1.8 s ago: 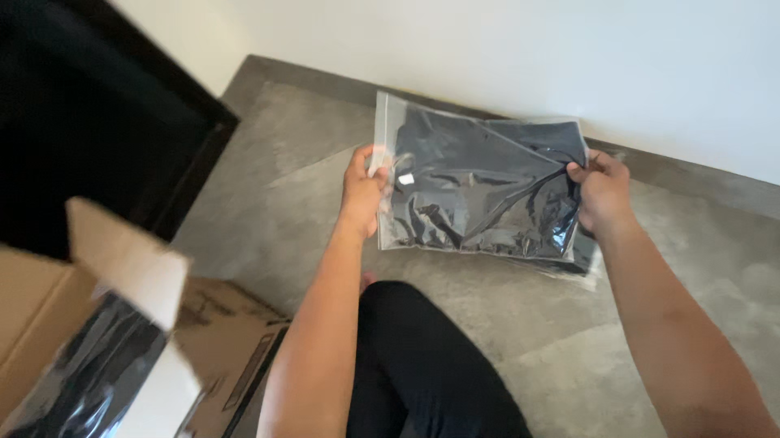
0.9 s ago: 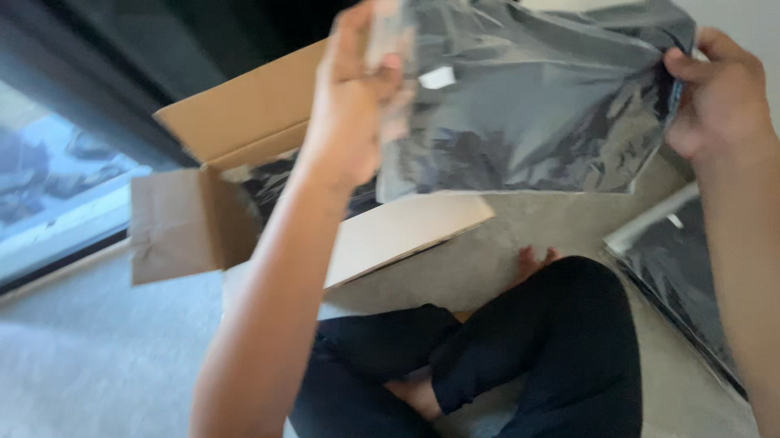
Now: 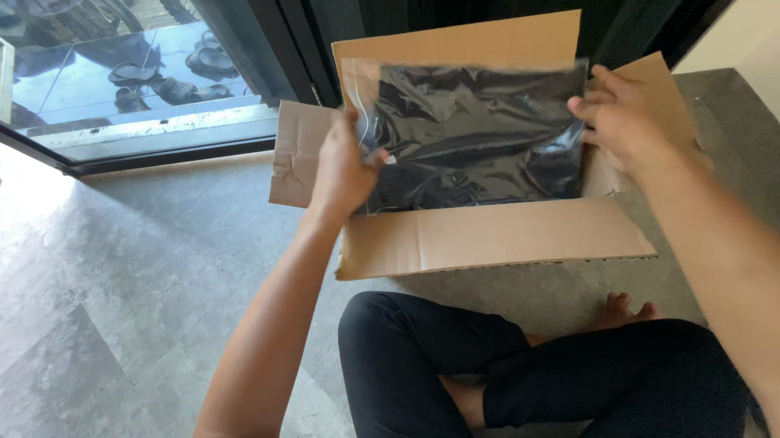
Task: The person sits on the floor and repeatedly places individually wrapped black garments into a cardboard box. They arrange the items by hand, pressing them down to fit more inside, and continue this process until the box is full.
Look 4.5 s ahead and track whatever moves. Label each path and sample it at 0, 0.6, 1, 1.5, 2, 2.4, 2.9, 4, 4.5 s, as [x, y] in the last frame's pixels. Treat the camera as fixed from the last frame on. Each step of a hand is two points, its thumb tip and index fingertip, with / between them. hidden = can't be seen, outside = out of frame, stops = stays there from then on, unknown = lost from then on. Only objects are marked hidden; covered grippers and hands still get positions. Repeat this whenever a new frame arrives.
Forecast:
black garment in clear plastic bag: [469, 136] [470, 146] [468, 146] [467, 152] [465, 165] [461, 171] [463, 164] stops
left hand: [382, 159]/[356, 120] [399, 212]/[407, 208] [404, 205]/[407, 203] [407, 206]/[431, 156] [400, 217]/[426, 161] [406, 224]/[429, 164] [416, 189]/[426, 160] [399, 222]/[424, 157] [399, 226]/[420, 176]
right hand: [574, 109]/[600, 76] [530, 214]/[524, 208] [548, 180]/[549, 186] [525, 199]/[507, 142] [522, 223]/[496, 150] [521, 230]/[492, 155] [509, 192]/[486, 148] [530, 215]/[493, 167] [531, 219]/[497, 179]

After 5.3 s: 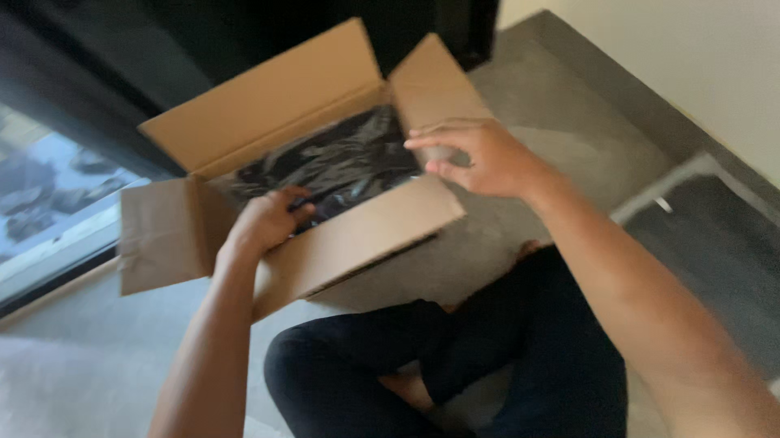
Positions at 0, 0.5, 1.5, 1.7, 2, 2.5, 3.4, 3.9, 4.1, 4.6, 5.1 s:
black garment in clear plastic bag: [719, 262] [719, 262] [710, 284] [719, 283] [698, 285] [712, 283] [702, 282] [701, 283] [709, 281] [704, 277] [702, 280]
left hand: [310, 214]/[309, 205] [632, 214]/[642, 191] [588, 231]/[592, 224] [621, 221]/[603, 217] [629, 237]/[614, 230] [655, 225]/[628, 221] [632, 227]/[629, 212] [614, 233]/[610, 220] [627, 223]/[616, 210] [603, 228]/[607, 221] [598, 229]/[595, 224]
right hand: [429, 167]/[407, 151] outside outside outside outside outside outside [703, 292]/[725, 270] [710, 287]/[727, 266] [770, 302]/outside [704, 219]/[713, 198]

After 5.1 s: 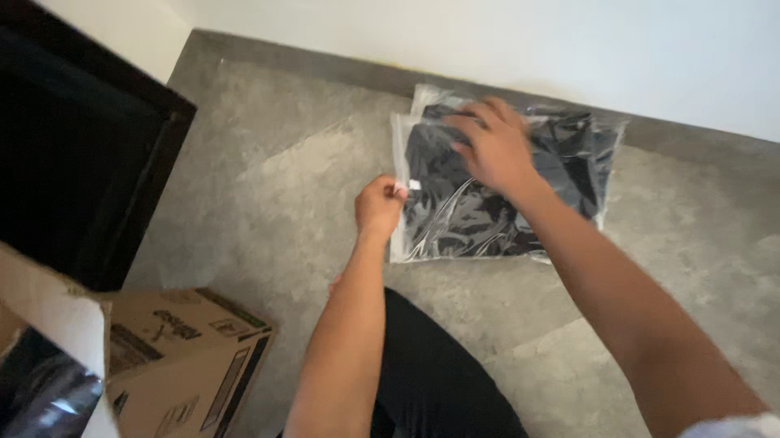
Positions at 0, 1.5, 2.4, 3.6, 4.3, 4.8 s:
black garment in clear plastic bag: [500, 191] [494, 189] [472, 181] outside [69, 424] [85, 412]
left hand: [405, 199]/[400, 195] [419, 193]/[413, 197] [366, 172]/[369, 149] outside outside outside/[56, 436]
right hand: [457, 151]/[450, 127] [519, 125]/[525, 105] [564, 167]/[570, 148] [2, 336]/outside [80, 336]/[12, 342] [114, 355]/[77, 350]

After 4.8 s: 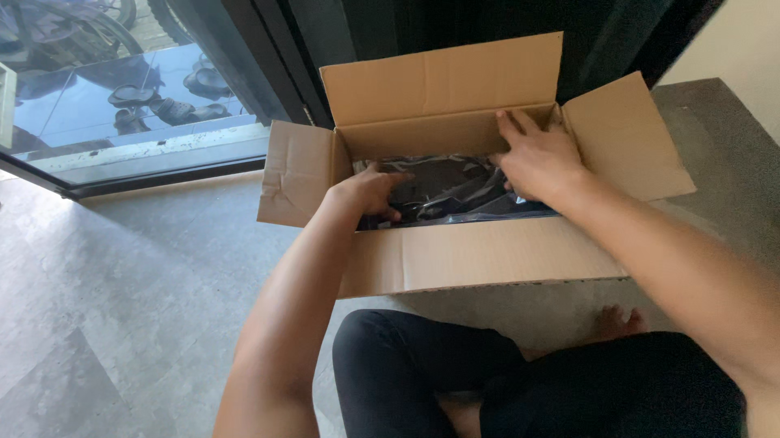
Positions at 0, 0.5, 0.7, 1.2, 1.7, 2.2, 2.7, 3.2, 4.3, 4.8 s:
black garment in clear plastic bag: [451, 192] [455, 196] [452, 199] [451, 201] [450, 203] [448, 202] [445, 199] [445, 201] [401, 172] [401, 172]
left hand: [406, 224]/[412, 181] [393, 232]/[409, 190] [407, 243]/[436, 189] [431, 237]/[441, 195] [404, 244]/[448, 202] [434, 228]/[447, 204] [429, 215]/[445, 199] [440, 227]/[450, 200] [603, 202]/[606, 190] outside
right hand: [512, 190]/[501, 165] [507, 227]/[479, 183] [512, 243]/[473, 197] [513, 244]/[470, 196] [509, 249]/[462, 232] [499, 243]/[469, 229] [500, 227]/[478, 203] [511, 225]/[494, 208] outside outside

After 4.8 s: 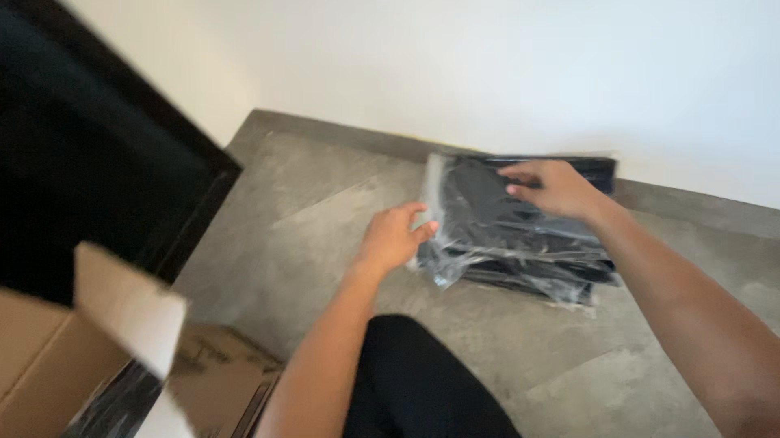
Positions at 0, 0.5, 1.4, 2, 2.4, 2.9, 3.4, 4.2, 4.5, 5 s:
black garment in clear plastic bag: [518, 209] [510, 224] [519, 219] [515, 223] [514, 223] [517, 224] [517, 231] [505, 232] [472, 229] [300, 232]
left hand: [435, 232]/[423, 215] [434, 246]/[402, 248] [424, 244]/[422, 243] [421, 243]/[420, 248] [423, 245]/[424, 247] [436, 245]/[433, 249] [443, 226]/[437, 230] [417, 226]/[421, 221] [378, 223]/[388, 223] [165, 249]/[173, 246]
right hand: [510, 197]/[506, 182] [573, 258]/[608, 242] [492, 204]/[484, 190] [429, 224]/[424, 227] [426, 226]/[423, 217] [588, 222]/[607, 214] [597, 228]/[609, 219] [573, 209]/[572, 205] [538, 199]/[536, 195] [376, 185]/[372, 180]

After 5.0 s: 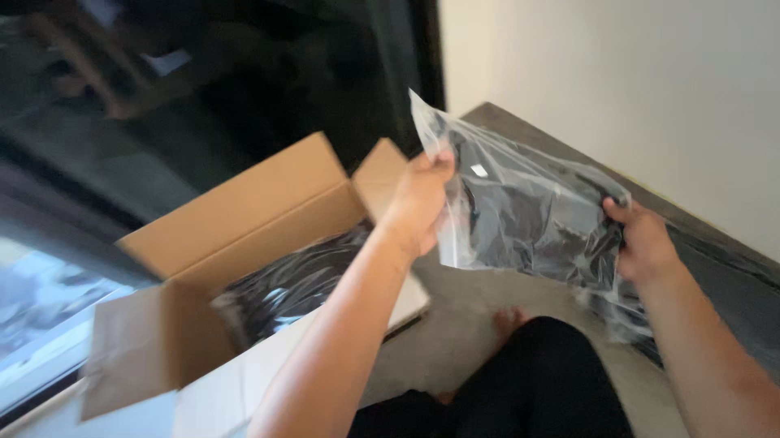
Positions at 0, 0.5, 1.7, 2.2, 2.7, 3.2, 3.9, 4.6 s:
black garment in clear plastic bag: [530, 209] [321, 228] [298, 269] [298, 276] [305, 278] [327, 278] [333, 285] [327, 280]
left hand: [454, 164]/[460, 164] [196, 261]/[202, 237] [255, 306]/[236, 289] [255, 335]/[263, 336] [284, 345]/[276, 271] [304, 352]/[304, 286] [309, 354]/[312, 287] [303, 347]/[310, 286]
right hand: [607, 209]/[603, 203] [402, 161]/[398, 146] [355, 265]/[343, 234] [364, 285]/[362, 285] [372, 293]/[325, 251] [400, 301]/[347, 261] [374, 271]/[346, 270] [370, 324]/[324, 313]

